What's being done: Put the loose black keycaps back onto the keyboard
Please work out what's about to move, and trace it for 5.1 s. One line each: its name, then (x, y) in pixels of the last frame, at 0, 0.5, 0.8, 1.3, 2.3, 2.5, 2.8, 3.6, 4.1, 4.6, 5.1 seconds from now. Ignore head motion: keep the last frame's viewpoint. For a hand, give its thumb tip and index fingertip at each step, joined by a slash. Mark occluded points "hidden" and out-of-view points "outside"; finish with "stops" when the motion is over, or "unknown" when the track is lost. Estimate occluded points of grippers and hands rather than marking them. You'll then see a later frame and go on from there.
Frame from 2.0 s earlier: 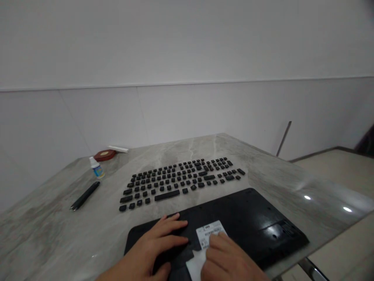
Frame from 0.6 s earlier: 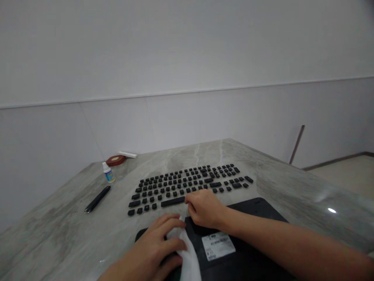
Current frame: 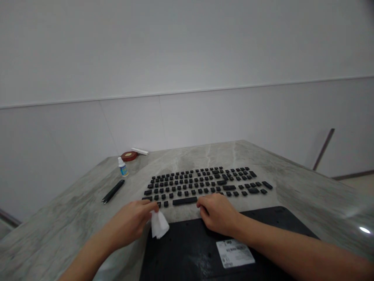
white cleaning wipe: (158, 224) (157, 214) (150, 224) (143, 245) outside outside (195, 269) (205, 273) (259, 254) (326, 255) outside
left hand: (149, 213)/(158, 214) (147, 211)/(154, 210) (146, 218)/(151, 225) (136, 242)/(150, 235) outside outside (185, 251)/(180, 258) (182, 231)/(190, 234) (188, 253)/(202, 238) (189, 255)/(204, 245) (188, 254)/(202, 242)
right hand: (203, 209)/(198, 209) (202, 209)/(197, 209) (203, 209)/(198, 209) (203, 208)/(198, 209) (202, 210)/(198, 210) (201, 210)/(198, 210) (201, 209)/(199, 210) (201, 279)/(186, 252) (253, 245)/(248, 243) (316, 239)/(311, 239) outside/(301, 280)

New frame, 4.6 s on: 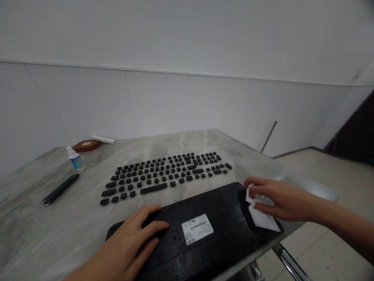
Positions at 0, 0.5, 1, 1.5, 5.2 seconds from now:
black keyboard body: (195, 229) (195, 229) (195, 229) (195, 229) (178, 223)
white cleaning wipe: (261, 213) (252, 240) (206, 250) (159, 261) (252, 199)
left hand: (152, 239)/(169, 226) (152, 238)/(167, 224) (152, 224)/(162, 219) (151, 224)/(160, 219) unknown
right hand: (256, 203)/(253, 203) (254, 239)/(242, 236) unknown

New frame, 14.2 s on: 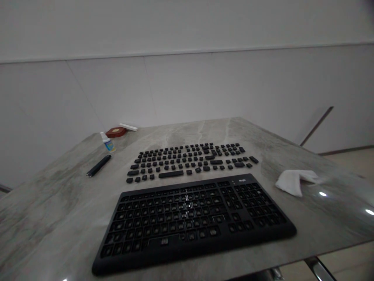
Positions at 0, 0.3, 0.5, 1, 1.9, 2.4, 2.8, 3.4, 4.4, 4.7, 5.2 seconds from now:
black keyboard body: (193, 216) (193, 216) (193, 216) (196, 207) (203, 206) stops
small black keycap: (141, 153) (141, 153) (141, 153) (141, 153) (141, 153) (141, 153) (141, 153) (130, 155) (135, 185) (137, 188) (136, 190)

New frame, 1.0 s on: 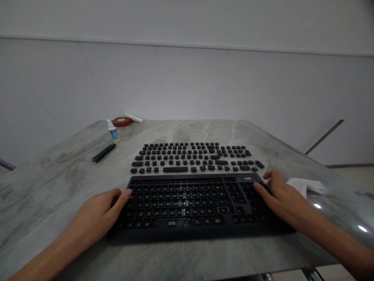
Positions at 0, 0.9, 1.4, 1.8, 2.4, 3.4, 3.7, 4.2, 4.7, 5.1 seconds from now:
small black keycap: (146, 145) (146, 145) (146, 145) (146, 145) (134, 146) (140, 176) (142, 179) stops
left hand: (134, 190)/(124, 208) (135, 138)/(131, 141) (146, 143)/(145, 142) (145, 143)/(145, 143) (136, 144)/(132, 143) (139, 178)/(138, 182) (141, 182)/(140, 186) (139, 182)/(136, 187) stops
right hand: (256, 180)/(261, 178) (203, 171)/(211, 179) (202, 175)/(211, 184) (202, 175)/(211, 184) (203, 176)/(212, 185) (197, 206)/(184, 185) (198, 204)/(185, 185) stops

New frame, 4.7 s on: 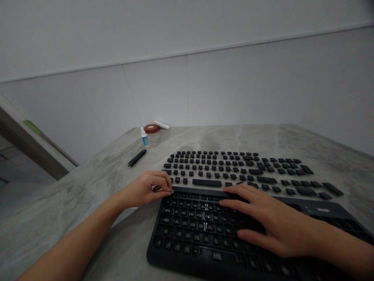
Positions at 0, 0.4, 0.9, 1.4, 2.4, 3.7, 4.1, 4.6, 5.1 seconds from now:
left hand: (172, 192)/(167, 198) (170, 194)/(166, 199) (171, 193)/(173, 198) (170, 193)/(173, 194) (171, 193)/(170, 199) (170, 194)/(163, 201) (172, 194)/(171, 195) (170, 191)/(171, 194) (174, 187)/(168, 190)

